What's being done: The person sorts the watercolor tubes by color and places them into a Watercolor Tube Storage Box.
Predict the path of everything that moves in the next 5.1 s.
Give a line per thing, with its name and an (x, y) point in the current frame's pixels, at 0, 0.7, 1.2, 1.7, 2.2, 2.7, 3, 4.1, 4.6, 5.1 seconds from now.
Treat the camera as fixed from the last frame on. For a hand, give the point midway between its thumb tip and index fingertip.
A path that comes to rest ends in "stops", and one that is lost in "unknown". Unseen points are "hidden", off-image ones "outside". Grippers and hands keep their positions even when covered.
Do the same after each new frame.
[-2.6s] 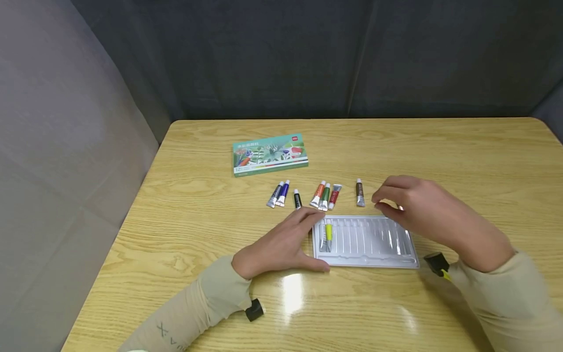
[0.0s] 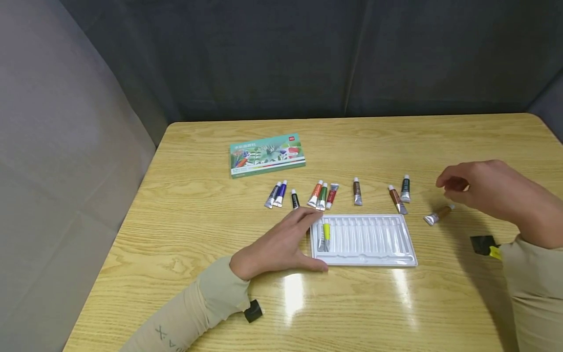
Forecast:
yellow ochre paint tube: (439, 214) (438, 215) (434, 209) (432, 210) (427, 207) (409, 202) (392, 203) (354, 225) (345, 237) (345, 238)
right hand: (448, 190) (446, 209) (443, 213) (438, 212) (433, 210) (413, 206) (395, 207) (359, 226) (349, 231) (349, 235)

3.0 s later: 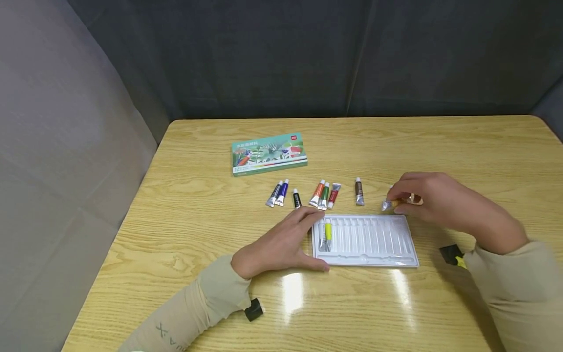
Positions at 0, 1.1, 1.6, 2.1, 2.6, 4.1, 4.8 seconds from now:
yellow ochre paint tube: (395, 203) (356, 225) (347, 237) (347, 238) (347, 238) hidden (336, 240)
right hand: (398, 208) (361, 226) (350, 231) (351, 235) (351, 237) (339, 237) (340, 239)

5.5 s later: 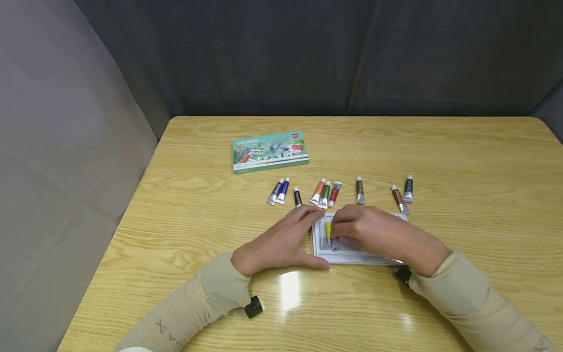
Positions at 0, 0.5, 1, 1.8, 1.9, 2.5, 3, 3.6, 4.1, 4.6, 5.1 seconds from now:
right hand: (343, 235) (343, 237) (342, 238) (351, 225) (352, 225) (348, 229) stops

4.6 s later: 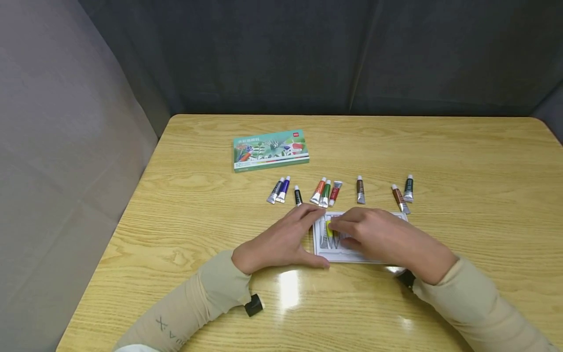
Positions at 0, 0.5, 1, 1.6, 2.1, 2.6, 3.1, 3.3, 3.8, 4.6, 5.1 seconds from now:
right hand: (342, 232) (345, 232) (344, 232) (349, 226) (356, 218) (358, 206) (377, 184) (378, 180) (360, 174) (325, 192) (321, 195)

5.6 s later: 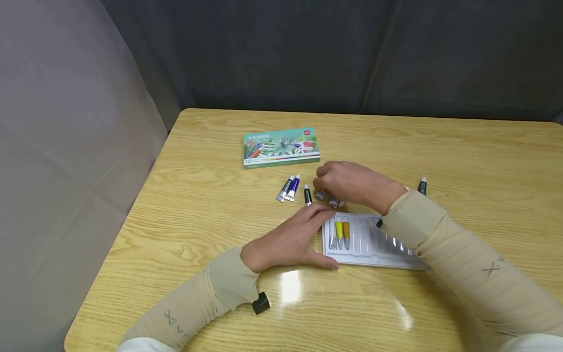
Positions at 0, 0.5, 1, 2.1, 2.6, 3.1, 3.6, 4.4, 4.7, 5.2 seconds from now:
orange-red paint tube: (325, 190) (322, 188) (337, 199) (351, 236) (352, 236) (352, 238) (352, 237) hidden hidden hidden
right hand: (331, 193) (328, 195) (343, 203) (357, 234) stops

